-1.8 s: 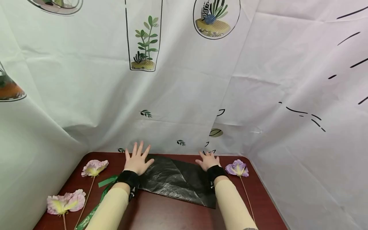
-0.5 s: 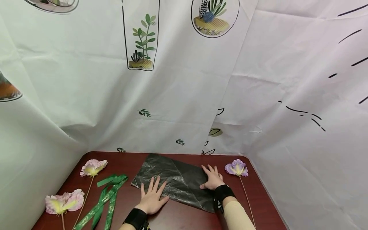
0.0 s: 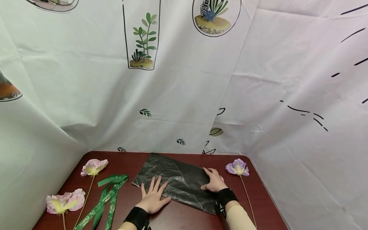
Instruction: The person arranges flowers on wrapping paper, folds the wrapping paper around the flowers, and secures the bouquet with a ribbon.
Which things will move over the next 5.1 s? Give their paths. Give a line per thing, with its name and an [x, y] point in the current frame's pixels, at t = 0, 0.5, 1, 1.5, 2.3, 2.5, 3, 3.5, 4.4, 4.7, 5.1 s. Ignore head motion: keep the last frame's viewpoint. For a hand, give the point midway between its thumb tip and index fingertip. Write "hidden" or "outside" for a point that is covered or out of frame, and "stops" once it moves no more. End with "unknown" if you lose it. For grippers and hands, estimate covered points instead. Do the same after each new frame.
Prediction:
black wrapping paper: [178, 181] [180, 184] [181, 184] [181, 185] [178, 190] stops
left hand: [169, 192] [169, 190] [169, 190] [168, 189] [185, 175] [186, 180] [181, 182] [178, 182] [166, 184] [159, 184] [151, 188]
right hand: [203, 180] [206, 182] [206, 182] [206, 177] [190, 184] [188, 187] [196, 182] [198, 187] [206, 184] [209, 184] [211, 182]

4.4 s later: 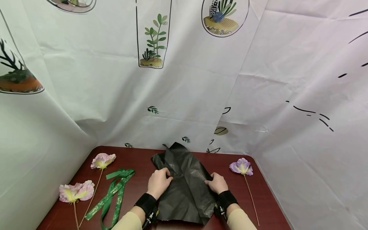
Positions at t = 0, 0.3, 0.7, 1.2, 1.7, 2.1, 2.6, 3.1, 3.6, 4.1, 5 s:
left hand: [171, 180] [165, 179] [157, 182] [174, 180] [177, 185] [176, 185] [175, 184] [175, 182] unknown
right hand: [209, 181] [213, 182] [215, 180] [217, 177] [198, 179] [198, 182] [200, 179] [200, 177] [201, 176] [202, 176] [211, 172]

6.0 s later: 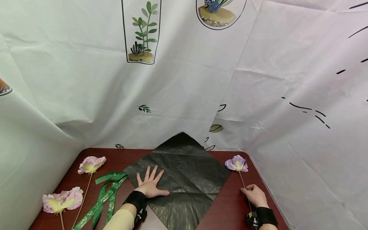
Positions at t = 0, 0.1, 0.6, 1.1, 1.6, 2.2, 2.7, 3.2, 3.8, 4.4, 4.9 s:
purple flower: [239, 169] [238, 168] [238, 168] [239, 168] [240, 169] [236, 167] [235, 153] [216, 149] [193, 149] [186, 150] [184, 152]
right hand: [247, 193] [248, 194] [248, 194] [248, 194] [248, 193] [242, 187] [236, 174] [214, 171] [194, 171] [188, 171] [186, 175]

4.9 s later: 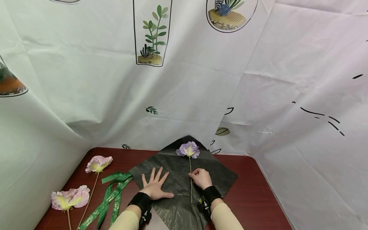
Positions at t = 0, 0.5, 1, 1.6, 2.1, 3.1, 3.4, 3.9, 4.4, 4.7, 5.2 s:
right hand: [191, 178] [192, 178] [192, 178] [192, 178] [192, 177] [205, 173] [206, 178] [205, 184] [205, 183] [202, 184] [202, 185]

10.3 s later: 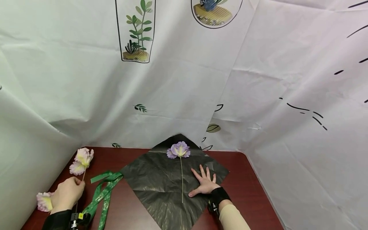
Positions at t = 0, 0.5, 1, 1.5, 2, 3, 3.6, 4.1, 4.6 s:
small pink flower: [83, 164] [98, 155] [99, 148] [119, 144] [146, 144] [170, 149] [171, 149] [170, 150] [169, 153]
left hand: [78, 189] [84, 177] [91, 170] [117, 169] [143, 168] [168, 170] [175, 169] stops

